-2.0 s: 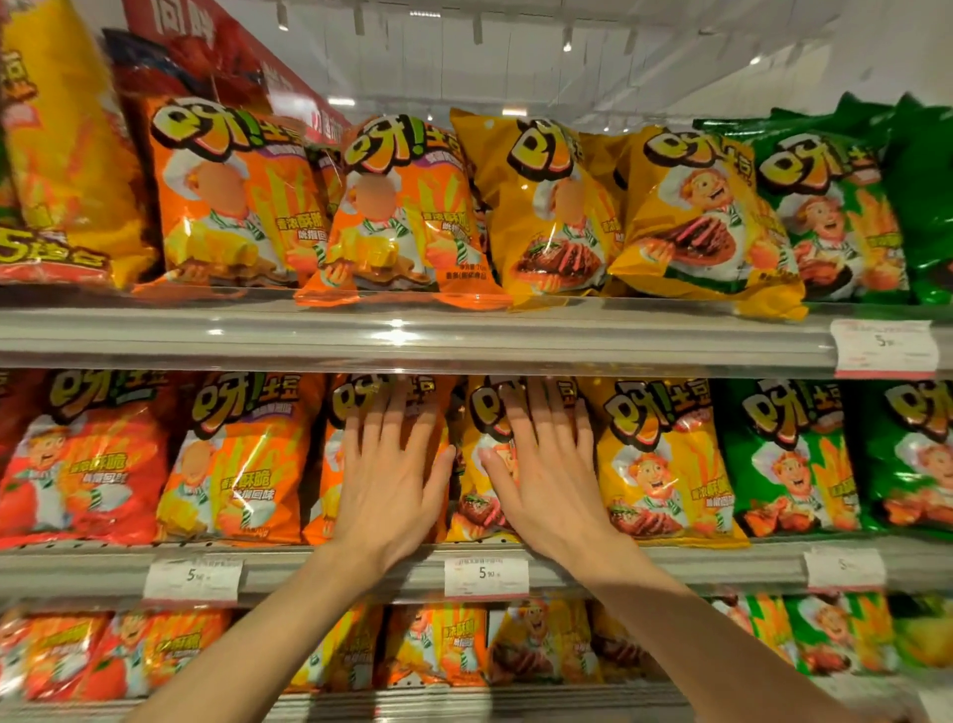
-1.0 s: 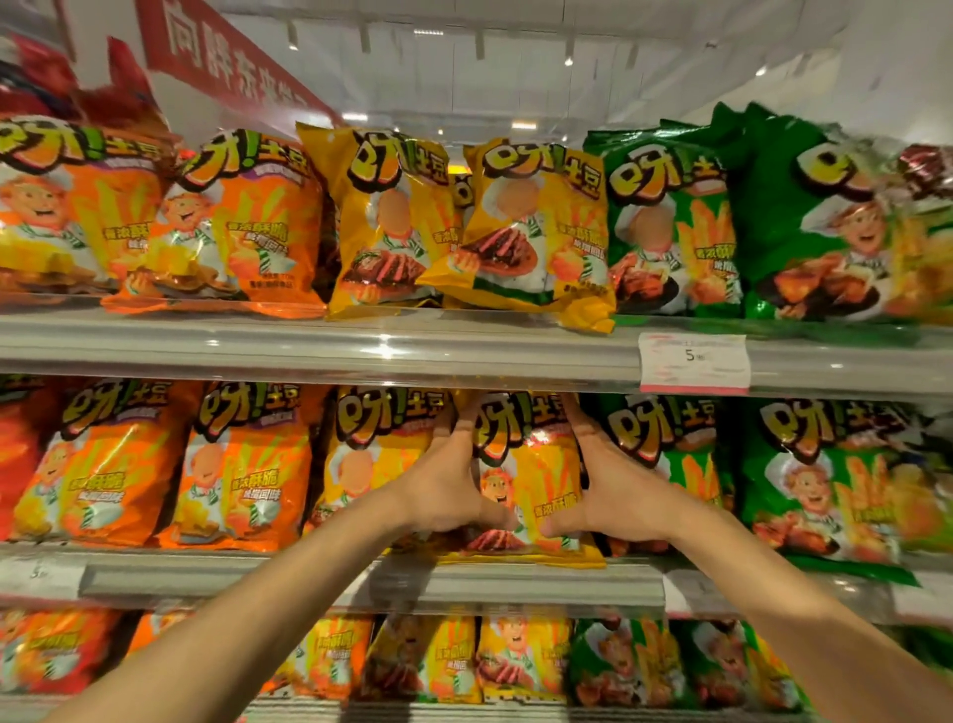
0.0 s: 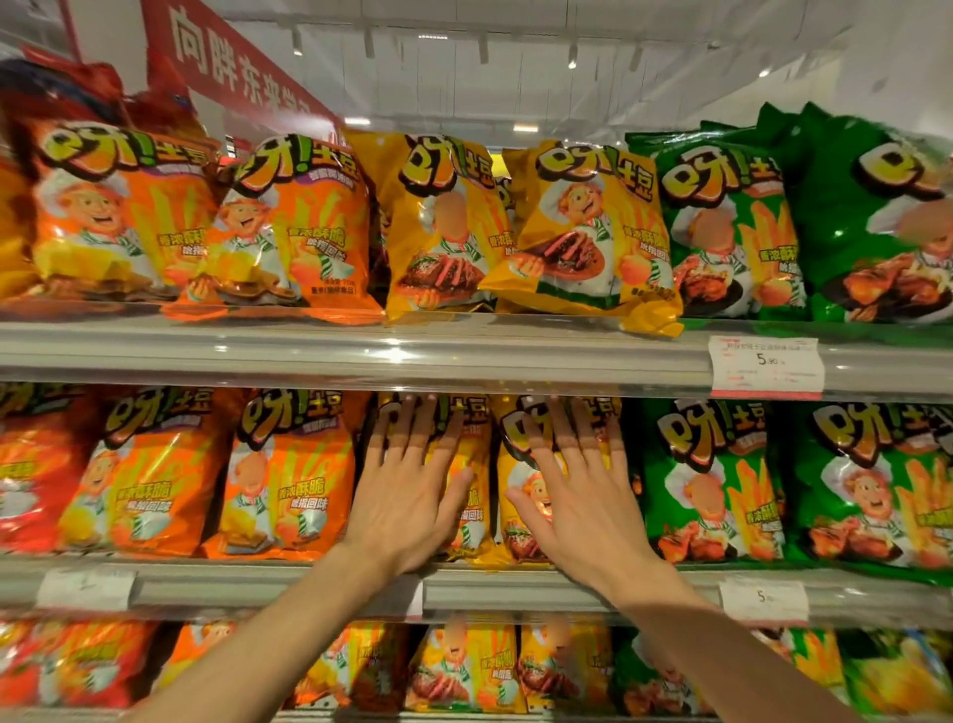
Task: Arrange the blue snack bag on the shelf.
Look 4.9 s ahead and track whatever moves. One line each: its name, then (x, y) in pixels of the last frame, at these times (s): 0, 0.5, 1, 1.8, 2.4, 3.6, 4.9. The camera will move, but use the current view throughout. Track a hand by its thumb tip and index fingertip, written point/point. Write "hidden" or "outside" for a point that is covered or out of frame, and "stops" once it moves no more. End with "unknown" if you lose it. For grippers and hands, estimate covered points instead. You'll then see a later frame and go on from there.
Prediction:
green potato stick bag: (715, 480) (715, 480) (702, 478) stops
green potato stick bag: (879, 484) (879, 484) (879, 484) (879, 484) (879, 484) (850, 483) (857, 483)
left hand: (469, 468)/(454, 418) (455, 465)/(441, 424) (686, 507)/(671, 448) (715, 517)/(662, 391) (650, 470)/(622, 426) (848, 507)/(826, 451) (920, 529)/(868, 399)
right hand: (512, 490)/(532, 435) (508, 477)/(533, 424) (746, 470)/(761, 426) (738, 520)/(749, 394) (716, 470)/(720, 414) (896, 474)/(888, 448) (931, 536)/outside

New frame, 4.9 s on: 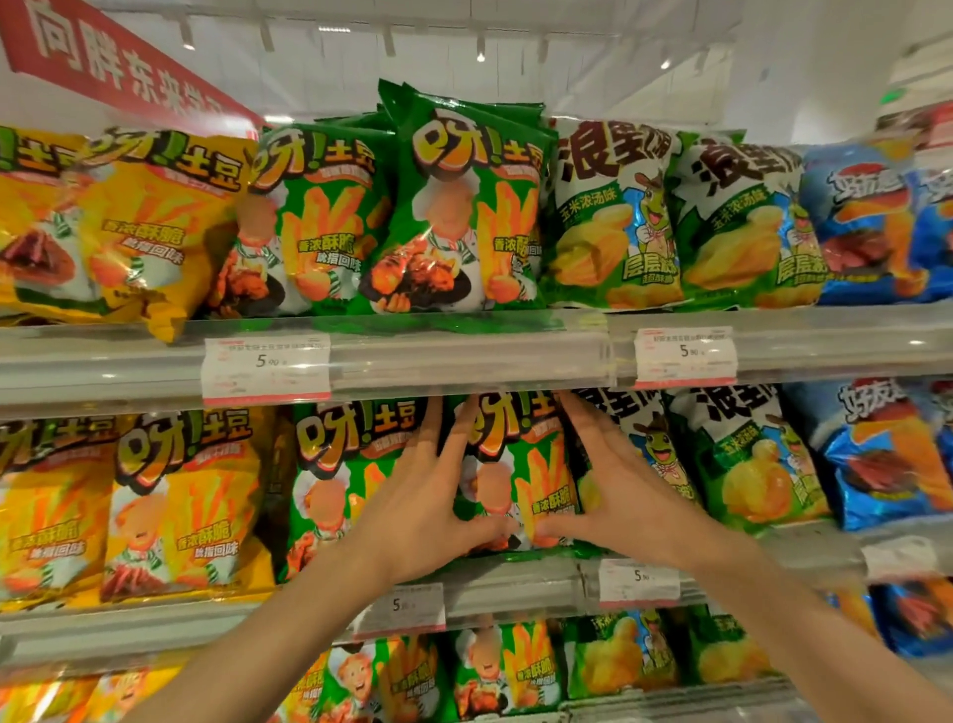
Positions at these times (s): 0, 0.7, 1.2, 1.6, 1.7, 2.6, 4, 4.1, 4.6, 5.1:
green potato stick bag: (514, 474) (493, 475) stops
green and white corn snack bag: (633, 459) (642, 465) (626, 465) (637, 465) (634, 465) (636, 462) (613, 463) stops
left hand: (518, 521)/(477, 390) (665, 476)/(628, 396) (643, 442)/(591, 387) (662, 457)/(604, 393) (658, 462)/(599, 393) (666, 469)/(591, 383) (781, 473)/(727, 393) (790, 470)/(716, 381) (783, 476)/(702, 378) (787, 463)/(736, 365)
right hand: (533, 526)/(566, 384) (671, 477)/(658, 409) (670, 490)/(649, 396) (681, 497)/(669, 387) (680, 497)/(668, 387) (675, 493)/(663, 387) (805, 469)/(784, 392) (803, 474)/(776, 394) (810, 480)/(780, 380) (802, 480)/(772, 388)

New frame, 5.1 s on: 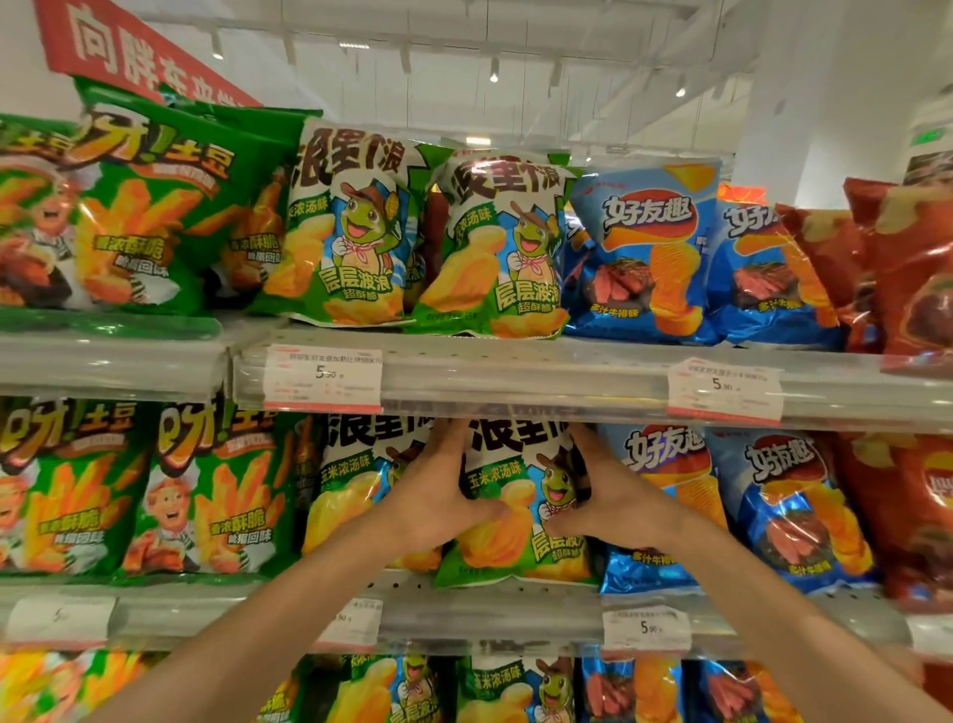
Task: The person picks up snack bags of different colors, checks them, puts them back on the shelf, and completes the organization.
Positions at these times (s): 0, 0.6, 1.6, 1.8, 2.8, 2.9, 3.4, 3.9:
green and white corn snack bag: (372, 489) (381, 493) (352, 490) stops
left hand: (514, 506)/(487, 395) (418, 493)/(412, 434) (660, 530)/(654, 448) (676, 539)/(635, 427) (681, 520)/(668, 404) (645, 501)/(651, 420) (564, 489)/(533, 431) (638, 502)/(611, 451)
right hand: (545, 527)/(552, 423) (449, 499)/(485, 438) (707, 503)/(720, 414) (704, 541)/(710, 420) (702, 524)/(706, 417) (708, 492)/(724, 415) (608, 509)/(621, 453) (686, 484)/(695, 434)

